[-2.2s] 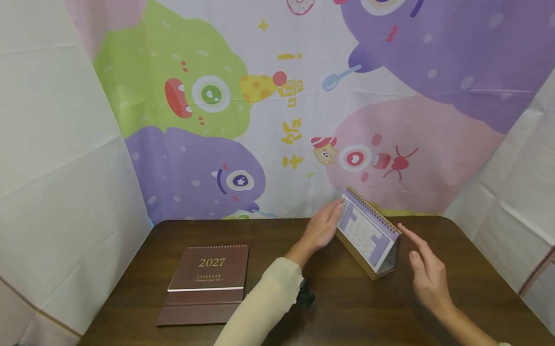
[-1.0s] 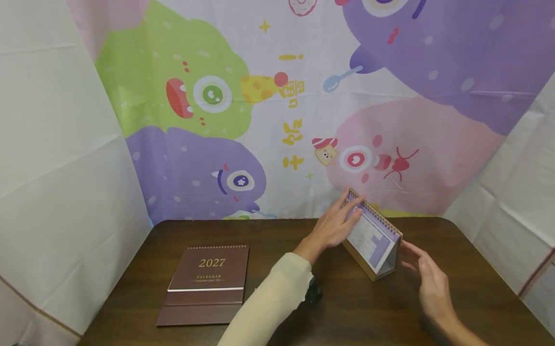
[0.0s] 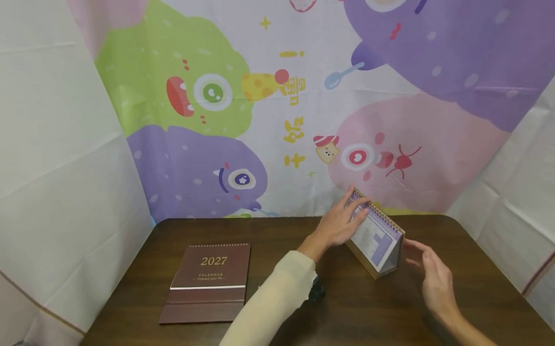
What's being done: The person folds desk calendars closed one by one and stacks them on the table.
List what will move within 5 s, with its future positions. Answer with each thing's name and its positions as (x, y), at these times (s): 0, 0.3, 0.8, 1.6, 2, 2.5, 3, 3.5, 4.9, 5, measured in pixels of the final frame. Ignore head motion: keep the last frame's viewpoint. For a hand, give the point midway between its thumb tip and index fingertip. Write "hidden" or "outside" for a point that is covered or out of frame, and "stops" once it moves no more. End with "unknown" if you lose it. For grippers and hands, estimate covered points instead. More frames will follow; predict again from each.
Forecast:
right hand: (406, 242) (406, 243) (406, 241) (406, 242) (406, 242) (406, 242) (406, 242) (408, 241) (411, 226) (412, 226)

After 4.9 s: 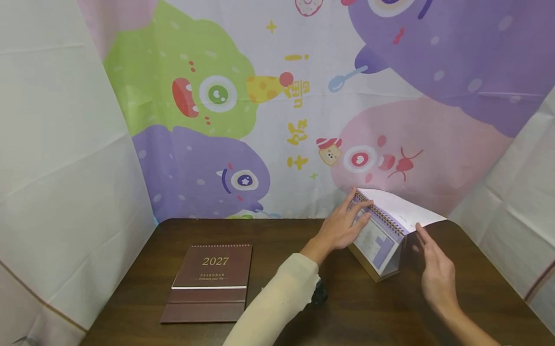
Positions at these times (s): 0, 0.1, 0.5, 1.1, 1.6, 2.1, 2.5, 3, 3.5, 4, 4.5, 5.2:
left hand: (364, 206) (364, 206) (364, 206) (354, 196) (329, 178) (317, 181) (316, 189) (321, 198) (329, 203) (349, 205) (360, 209) (369, 209)
right hand: (413, 229) (414, 229) (410, 228) (399, 233) (393, 239) (388, 244) (385, 248) (387, 251) (388, 252) (398, 241) (409, 242) (407, 246)

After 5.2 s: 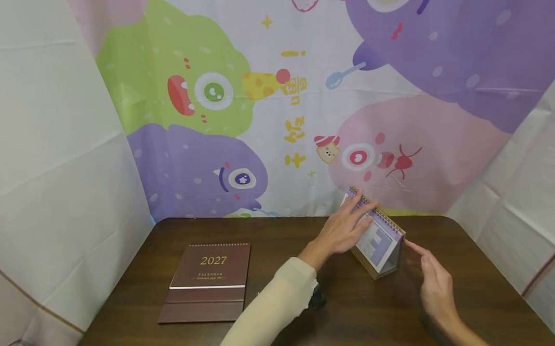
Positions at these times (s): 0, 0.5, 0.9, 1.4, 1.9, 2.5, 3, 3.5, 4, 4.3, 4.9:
left hand: (367, 207) (368, 209) (368, 210) (368, 210) (368, 210) (368, 211) (367, 211) (362, 204) (336, 185) (323, 178) (315, 188)
right hand: (405, 244) (405, 244) (406, 243) (403, 240) (404, 233) (404, 227) (399, 225) (393, 228) (390, 232) (387, 233) (386, 236)

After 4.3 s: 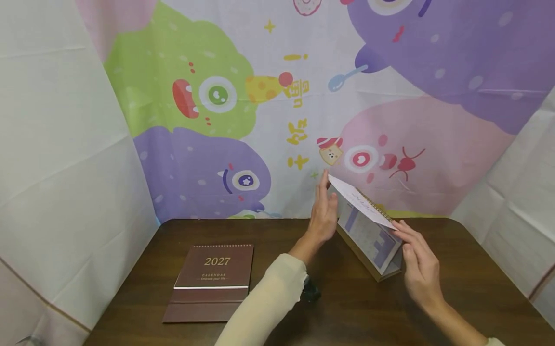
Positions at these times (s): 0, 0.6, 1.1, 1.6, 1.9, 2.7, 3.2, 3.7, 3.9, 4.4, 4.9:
left hand: (325, 180) (317, 189) (314, 197) (318, 206) (322, 209) (330, 213) (336, 208) (337, 204) (339, 204) (339, 204) (335, 206)
right hand: (390, 234) (389, 237) (389, 240) (387, 244) (387, 247) (391, 248) (393, 241) (395, 238) stops

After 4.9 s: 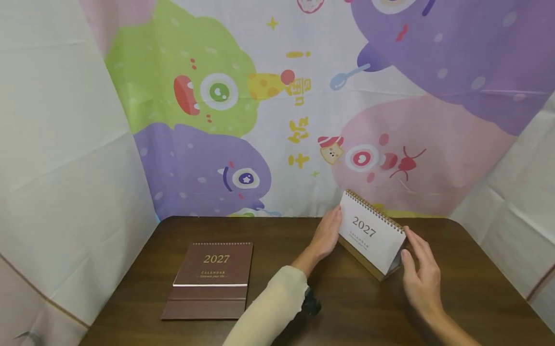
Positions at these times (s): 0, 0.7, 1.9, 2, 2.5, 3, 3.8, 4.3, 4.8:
left hand: (334, 206) (331, 210) (328, 209) (328, 211) stops
right hand: (396, 235) (398, 231) (399, 228) (399, 227) (400, 222) (398, 224) stops

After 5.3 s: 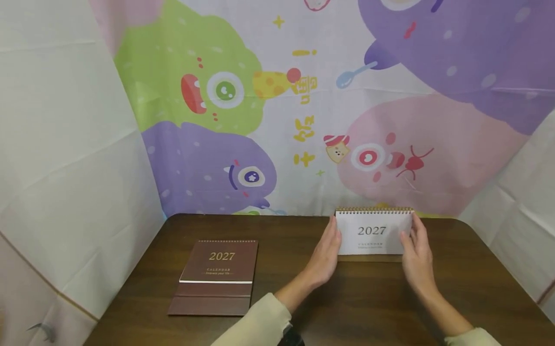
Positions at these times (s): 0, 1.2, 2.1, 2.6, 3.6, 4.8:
white 2027 desk calendar: (373, 234) (372, 234) (368, 234) (361, 236) (339, 237) (326, 239)
left hand: (331, 220) (328, 217) (324, 215) (317, 218) (295, 217) (280, 219)
right hand: (400, 218) (404, 214) (401, 214) (394, 216) (372, 220) (359, 222)

